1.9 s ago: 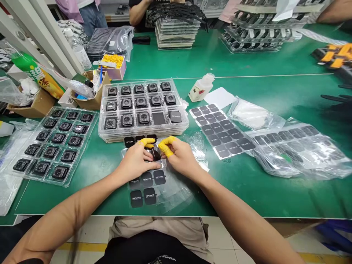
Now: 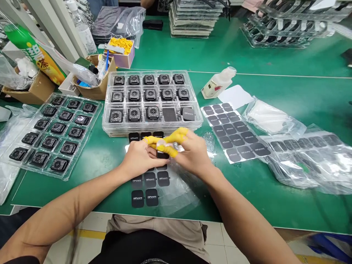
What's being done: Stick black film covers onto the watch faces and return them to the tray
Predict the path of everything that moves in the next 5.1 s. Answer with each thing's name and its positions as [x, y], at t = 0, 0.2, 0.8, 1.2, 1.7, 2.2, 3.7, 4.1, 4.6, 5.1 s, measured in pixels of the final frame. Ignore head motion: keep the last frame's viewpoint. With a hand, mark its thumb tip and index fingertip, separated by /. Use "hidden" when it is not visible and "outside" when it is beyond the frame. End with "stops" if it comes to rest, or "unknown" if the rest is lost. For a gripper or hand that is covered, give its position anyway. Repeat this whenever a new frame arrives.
black film cover with logo: [151, 197] [151, 197] [151, 197] [151, 197] [150, 193] [151, 202] [165, 156] [165, 157] [165, 157] [169, 154]
small white wiping cloth: [163, 145] [159, 153] [186, 147] stops
left hand: [169, 162]/[164, 147] [168, 162]/[164, 146] [169, 174]/[164, 154] [167, 173]/[162, 153] [167, 170]/[160, 152] [166, 169]/[160, 151] [169, 166]/[164, 151] [168, 167]/[164, 153] [168, 167]/[164, 153] [169, 167]/[164, 150]
right hand: [167, 147]/[165, 148] [165, 147]/[164, 147] [156, 191]/[150, 181] [163, 190]/[148, 199] [151, 194]/[149, 183] [168, 204]/[159, 214] [162, 154]/[168, 150] [164, 154]/[169, 152] [164, 155]/[169, 152] [167, 148]/[169, 140]

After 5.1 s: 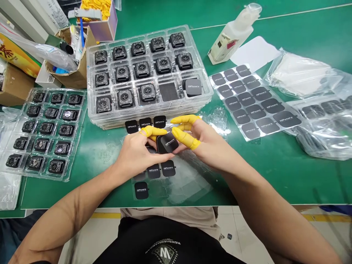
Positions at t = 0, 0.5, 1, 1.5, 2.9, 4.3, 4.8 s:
black square smartwatch body: [163, 144] [162, 142] [162, 141] [162, 142] [170, 93] stops
black square smartwatch body: [147, 92] [147, 92] [147, 92] [147, 92] [151, 95] [159, 140] [159, 147]
black film cover with logo: [169, 142] [165, 140] [162, 141] [162, 142] [170, 92] stops
small white wiping cloth: [189, 130] [189, 130] [189, 130] [189, 130] [189, 130] [206, 127] [157, 143]
left hand: [172, 155]/[164, 137] [170, 152]/[161, 132] [171, 152]/[161, 133] [171, 152]/[162, 134] [139, 104]/[147, 99] [169, 150]/[161, 131] [169, 156]/[163, 140]
right hand: [166, 135]/[169, 125] [166, 138]/[173, 136] [162, 145]/[171, 138] [160, 143]/[170, 137] [190, 111]/[186, 113] [195, 121]/[190, 124] [165, 140]/[163, 138]

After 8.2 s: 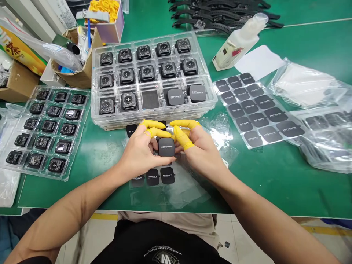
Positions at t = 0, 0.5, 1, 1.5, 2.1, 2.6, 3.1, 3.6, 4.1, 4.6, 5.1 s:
black square smartwatch body: [166, 147] [146, 100] stops
black square smartwatch body: [129, 101] [128, 103] [159, 144] [160, 151] [162, 143] [161, 139] [162, 145] [162, 142] [159, 142] [164, 145] [165, 147]
black film cover with logo: [166, 147] [146, 99] stops
black film cover with logo: [167, 175] [167, 175] [167, 175] [167, 175] [167, 175] [167, 175] [167, 175] [167, 175] [163, 169] [167, 148] [163, 147]
small white wiping cloth: [190, 145] [190, 145] [190, 145] [190, 145] [190, 145] [190, 145] [162, 142] [203, 141] [212, 131] stops
left hand: [173, 157]/[168, 139] [136, 103]/[123, 97] [151, 146]/[156, 139] [168, 157]/[156, 131] [173, 156]/[164, 134] [171, 152]/[162, 130] [169, 157]/[165, 137] [172, 157]/[164, 135] [167, 158]/[162, 137] [173, 161]/[167, 140] [171, 158]/[167, 140]
right hand: [167, 135]/[168, 127] [144, 87]/[148, 90] [159, 141]/[161, 130] [156, 146]/[152, 136] [164, 138]/[162, 138] [208, 135]/[214, 127] [171, 138]/[167, 138] [192, 143]/[190, 137] [172, 161]/[167, 163] [166, 145]/[175, 135] [165, 143]/[171, 137]

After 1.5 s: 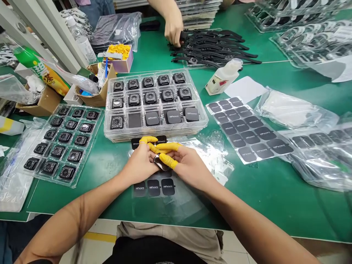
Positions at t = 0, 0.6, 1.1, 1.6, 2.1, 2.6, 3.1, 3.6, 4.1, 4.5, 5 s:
black square smartwatch body: [161, 162] [163, 155] [162, 152] [163, 157] [164, 154] [160, 154] [165, 157] [166, 159] [166, 159] [165, 157] [167, 160]
black film cover with logo: [168, 187] [168, 187] [168, 187] [168, 187] [168, 187] [164, 179] [166, 158] [163, 158] [165, 159] [165, 157] [167, 160]
small white wiping cloth: [188, 158] [188, 158] [188, 158] [163, 154] [200, 155] [208, 146] stops
left hand: [168, 168]/[158, 145] [173, 167]/[165, 147] [171, 163]/[163, 144] [170, 168]/[166, 150] [172, 168]/[165, 148] [168, 169]/[163, 150] [173, 172]/[168, 153] stops
right hand: [158, 158]/[154, 149] [165, 151]/[164, 151] [204, 149]/[209, 143] [171, 151]/[168, 151] [189, 156]/[187, 151] [172, 172]/[167, 174] [166, 156]/[174, 149] [165, 154]/[171, 150] [166, 152]/[170, 152] [164, 155]/[172, 142] [161, 152]/[164, 146]

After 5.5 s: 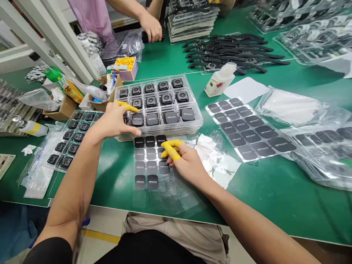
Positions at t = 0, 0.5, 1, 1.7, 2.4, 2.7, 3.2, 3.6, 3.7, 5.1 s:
black square smartwatch body: [124, 120] [117, 117] [164, 149] [164, 147] [166, 148] [162, 150] [157, 148] [161, 149] [164, 150] [165, 149]
black film cover with logo: [152, 182] [152, 182] [152, 182] [152, 182] [152, 182] [152, 182] [152, 173] [170, 163] [168, 150] [165, 148]
small white wiping cloth: [205, 146] [205, 146] [205, 146] [204, 145] [177, 141] [183, 144] [183, 144] [183, 144] hidden hidden
left hand: [138, 130]/[134, 112] [120, 122]/[117, 124] [172, 160]/[164, 141] [171, 158]/[167, 141] [173, 161]/[169, 145] [169, 162]/[167, 146] [163, 159]/[164, 145] [167, 161]/[166, 144] [169, 160]/[168, 143] [173, 161]/[166, 143]
right hand: [163, 146]/[162, 148] [166, 145]/[165, 145] [164, 149]/[164, 145] [199, 150]/[202, 143] [175, 142]/[175, 142] [153, 184]/[153, 170] [160, 167]/[155, 166] [172, 159]/[175, 159] [168, 147]/[175, 142] [170, 134]/[171, 135]

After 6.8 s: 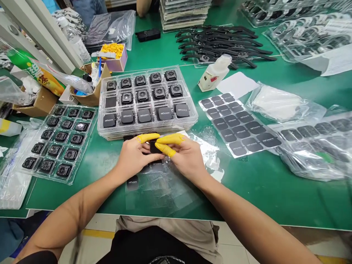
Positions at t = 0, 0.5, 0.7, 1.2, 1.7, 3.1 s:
black square smartwatch body: [156, 147] [156, 144] [157, 147] [155, 143] [148, 149] [158, 149]
black film cover with logo: [132, 182] [132, 182] [132, 182] [132, 182] [130, 168] [156, 148]
small white wiping cloth: hidden [185, 140] [176, 145] [173, 139] [167, 143] hidden
left hand: [165, 157]/[158, 137] [161, 156]/[157, 138] [160, 159]/[159, 140] [161, 158]/[156, 139] [153, 164]/[152, 146] [161, 158]/[159, 141]
right hand: [158, 145]/[159, 143] [181, 143]/[183, 139] [166, 146]/[164, 145] [166, 141]/[168, 139] [145, 171]/[136, 169] [156, 146]/[162, 144]

